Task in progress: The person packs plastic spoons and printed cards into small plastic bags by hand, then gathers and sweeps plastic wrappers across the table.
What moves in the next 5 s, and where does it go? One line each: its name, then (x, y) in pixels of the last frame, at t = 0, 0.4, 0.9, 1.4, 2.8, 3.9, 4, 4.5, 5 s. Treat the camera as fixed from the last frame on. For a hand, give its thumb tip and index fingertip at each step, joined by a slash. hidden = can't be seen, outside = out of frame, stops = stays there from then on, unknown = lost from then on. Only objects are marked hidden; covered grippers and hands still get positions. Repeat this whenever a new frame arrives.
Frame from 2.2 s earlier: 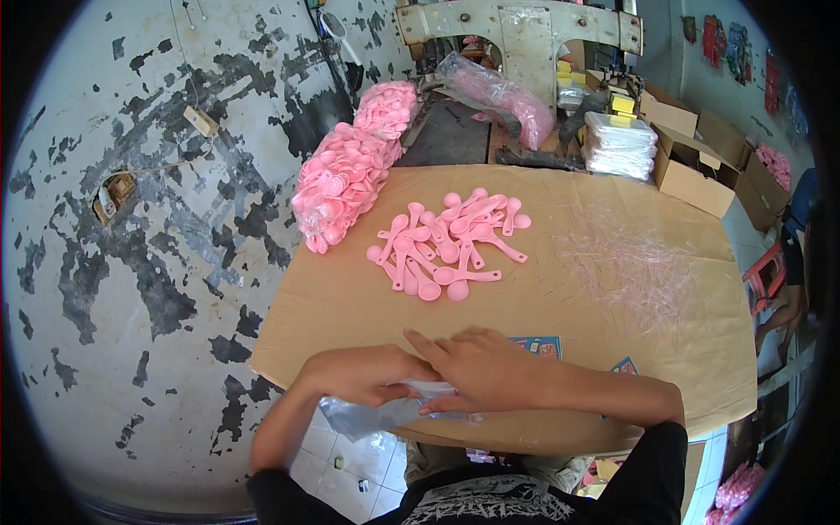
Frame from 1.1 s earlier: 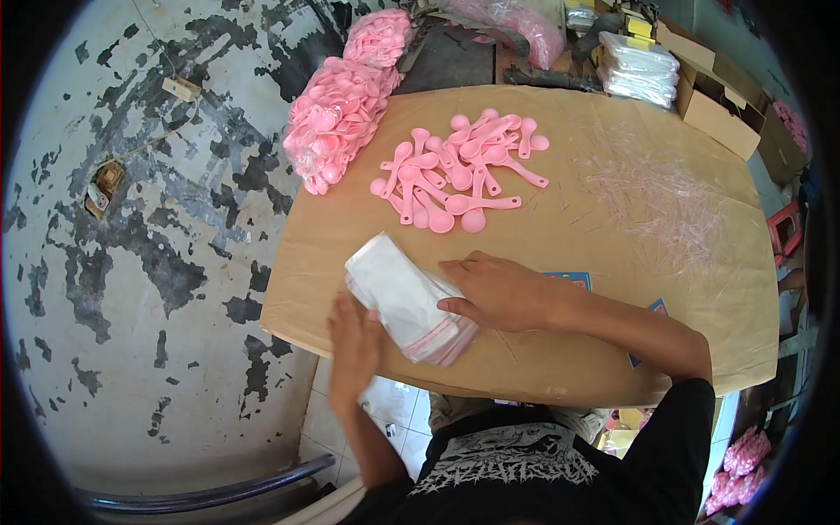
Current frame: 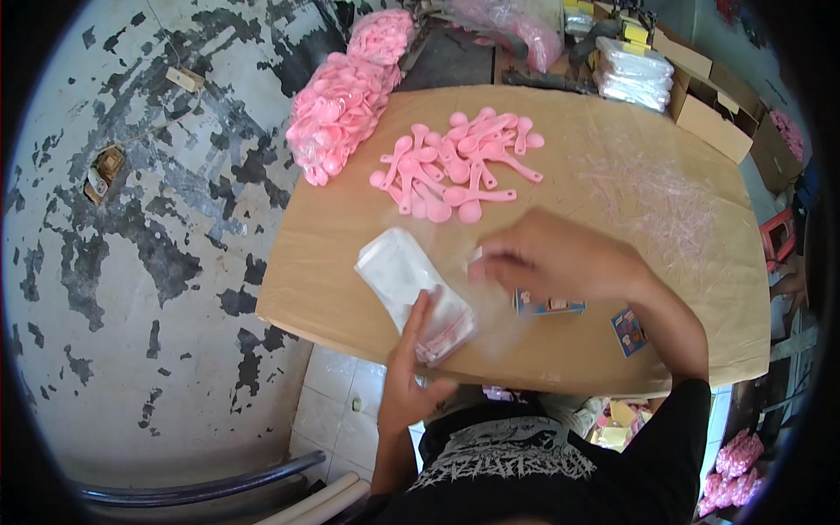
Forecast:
small clear plastic bag: (470, 291) (443, 300) (448, 282) (427, 241) (465, 275) (401, 287) (425, 289) (475, 252) (527, 188)
blue printed card with yellow back: (547, 295) (547, 295) (556, 285) (539, 219) (455, 271) (377, 294) (403, 297) (445, 265) (537, 196)
pink plastic measuring spoon: (475, 196) (475, 196) (475, 196) (475, 196) (475, 196) (522, 249) (510, 272) (502, 240) (514, 198)
left hand: (451, 354)/(446, 306) (427, 296)/(452, 274) (442, 274)/(462, 268) (439, 234)/(455, 224) (446, 274)/(440, 227) (409, 283)/(389, 235) (431, 286)/(420, 237) (403, 265)/(380, 201) (517, 210)/(519, 197)
right hand: (485, 274)/(489, 275) (557, 304)/(555, 271) (555, 285)/(560, 263) (550, 222)/(544, 225) (489, 269)/(490, 268) (567, 230)/(549, 216) (539, 276)/(519, 258) (559, 192)/(565, 192) (544, 124)/(537, 124)

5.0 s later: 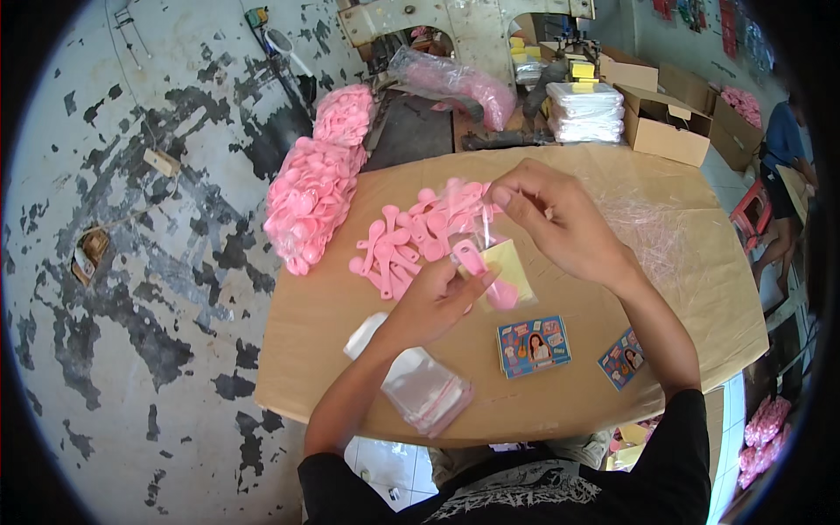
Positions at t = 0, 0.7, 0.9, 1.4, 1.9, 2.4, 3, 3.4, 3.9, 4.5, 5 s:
small clear plastic bag: (496, 262) (481, 293) (479, 295) (480, 287) (471, 280) (469, 276) (468, 292) (467, 283) (467, 284) (464, 294) (479, 301)
blue printed card with yellow back: (504, 276) (477, 306) (479, 308) (479, 298) (470, 286) (469, 284) (468, 304) (466, 288) (471, 298) (463, 307) (477, 315)
pink plastic measuring spoon: (486, 274) (484, 288) (483, 287) (481, 279) (497, 227) (495, 228) (478, 270) (475, 270) (477, 278) (478, 288) (493, 296)
left hand: (490, 283)/(491, 269) (483, 302)/(485, 289) (481, 301)/(482, 286) (477, 295)/(488, 276) (488, 305)/(489, 272) (489, 298)/(486, 268) (489, 294)/(492, 264) (490, 286)/(492, 261) (487, 288)/(488, 263) (453, 256)/(465, 238) (460, 282)/(467, 268)
right hand: (503, 202)/(498, 202) (502, 249)/(493, 248) (501, 266)/(492, 264) (500, 254)/(490, 247) (517, 193)/(516, 191) (517, 189)/(514, 186) (492, 251)/(485, 243) (488, 263)/(475, 253) (478, 256)/(468, 240) (470, 244)/(459, 229) (475, 263)/(472, 248)

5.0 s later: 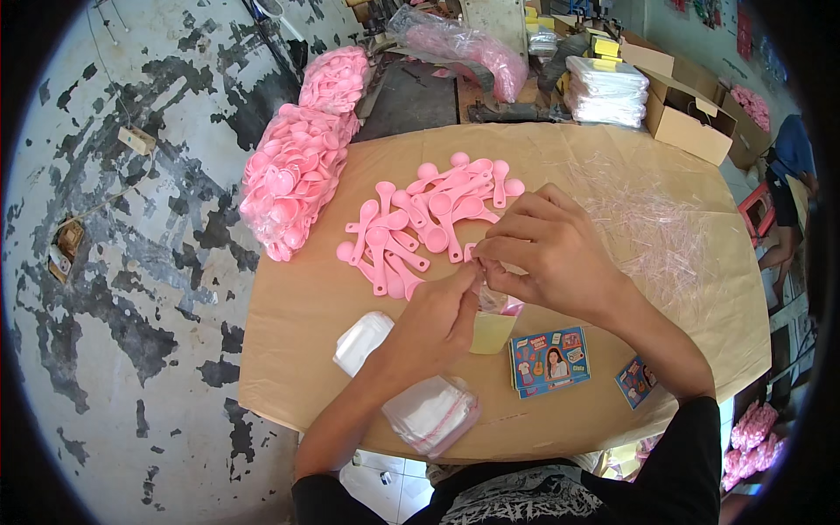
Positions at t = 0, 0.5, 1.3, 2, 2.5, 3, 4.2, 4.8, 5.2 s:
small clear plastic bag: (493, 315) (484, 296) (475, 286) (476, 291) (471, 297) (499, 301) hidden hidden hidden
blue printed card with yellow back: (491, 332) (483, 319) (482, 300) (476, 298) (470, 305) (498, 310) hidden hidden hidden
pink plastic measuring spoon: (509, 308) (502, 294) (490, 264) (491, 268) (487, 275) hidden hidden hidden hidden
left hand: (470, 290)/(479, 271) (459, 263)/(480, 236) (448, 238)/(471, 221) (450, 251)/(474, 230) (434, 259)/(464, 256) (485, 302)/(470, 285) (434, 426)/(437, 405) (432, 402)/(441, 380) (474, 210)/(495, 188)
right hand: (491, 270)/(489, 251) (626, 153)/(619, 158) (487, 260)/(475, 235) (510, 245)/(486, 230) (530, 261)/(502, 264) (530, 277)/(505, 249) (518, 402)/(495, 389) (561, 280)/(544, 254) (514, 231)/(488, 212)

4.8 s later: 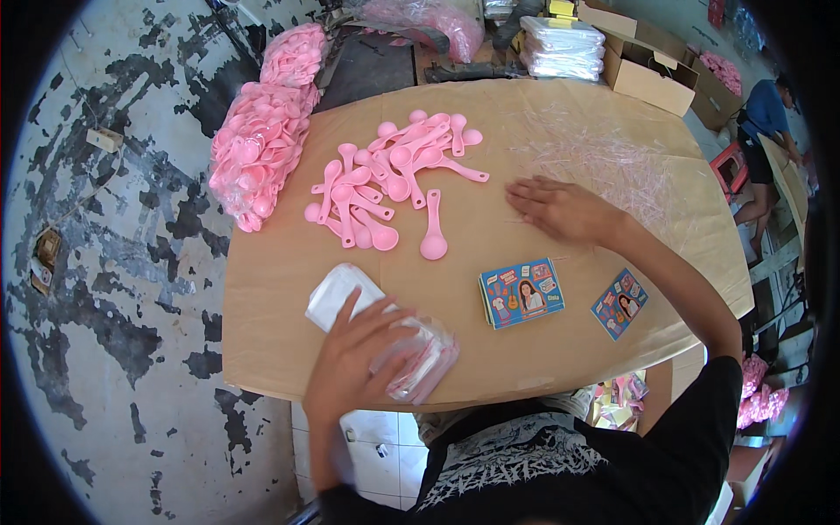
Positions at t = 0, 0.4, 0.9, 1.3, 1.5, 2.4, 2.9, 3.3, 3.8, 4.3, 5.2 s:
pile of thin pink-clear plastic wrapper strips: (604, 165) (604, 165) (604, 165) (604, 165) (604, 165) (604, 165) (604, 165) (592, 180) (607, 170) (602, 173) (621, 191)
left hand: (409, 347)/(415, 323) (433, 161)/(452, 140) (444, 165)/(469, 137) (441, 164)/(465, 138) (437, 157)/(451, 125) (444, 161)/(468, 144) (442, 162)/(467, 153) (442, 161)/(465, 152) stops
right hand: (524, 220)/(506, 197) (474, 179)/(448, 163) (503, 145)/(477, 126) (520, 138)/(498, 119) (470, 155)/(452, 138) (542, 122)/(537, 112) (477, 125)/(482, 98) (537, 118)/(544, 106) (500, 229)/(486, 190) (547, 193)/(536, 157) (531, 137)/(527, 119)

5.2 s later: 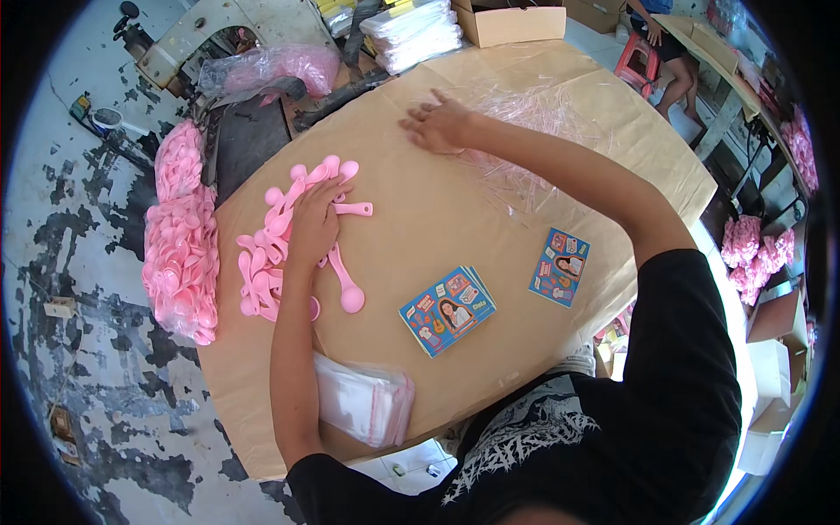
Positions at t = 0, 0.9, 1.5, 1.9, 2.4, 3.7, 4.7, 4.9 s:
pile of thin pink-clear plastic wrapper strips: (525, 144) (514, 125) (514, 129) (520, 125) (523, 127) (523, 127) (519, 116) (518, 125)
right hand: (410, 139)/(403, 122) (474, 188)/(449, 162) (557, 212)/(531, 170) (448, 180)/(421, 159) (490, 69)/(483, 64) (473, 60)/(462, 45) (429, 158)/(419, 138) (482, 142)/(469, 108)

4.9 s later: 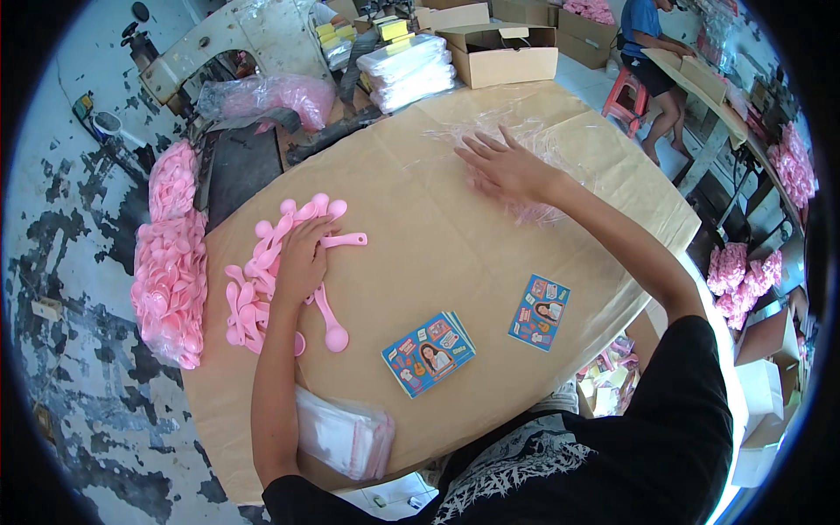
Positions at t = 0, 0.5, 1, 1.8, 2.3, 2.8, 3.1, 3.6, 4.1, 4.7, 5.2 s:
pile of thin pink-clear plastic wrapper strips: (509, 167) (503, 153) (510, 156) (510, 156) (510, 156) (510, 156) (510, 156) (506, 144) stops
right hand: (473, 184)/(463, 149) (542, 182)/(554, 134) (597, 242)/(629, 186) (502, 118)/(494, 87) (491, 83)/(475, 76) (496, 100)/(478, 79) (520, 261)/(487, 224) (489, 185)/(468, 161) (499, 93)/(485, 84) (506, 90)/(500, 85) (541, 97)/(517, 87)

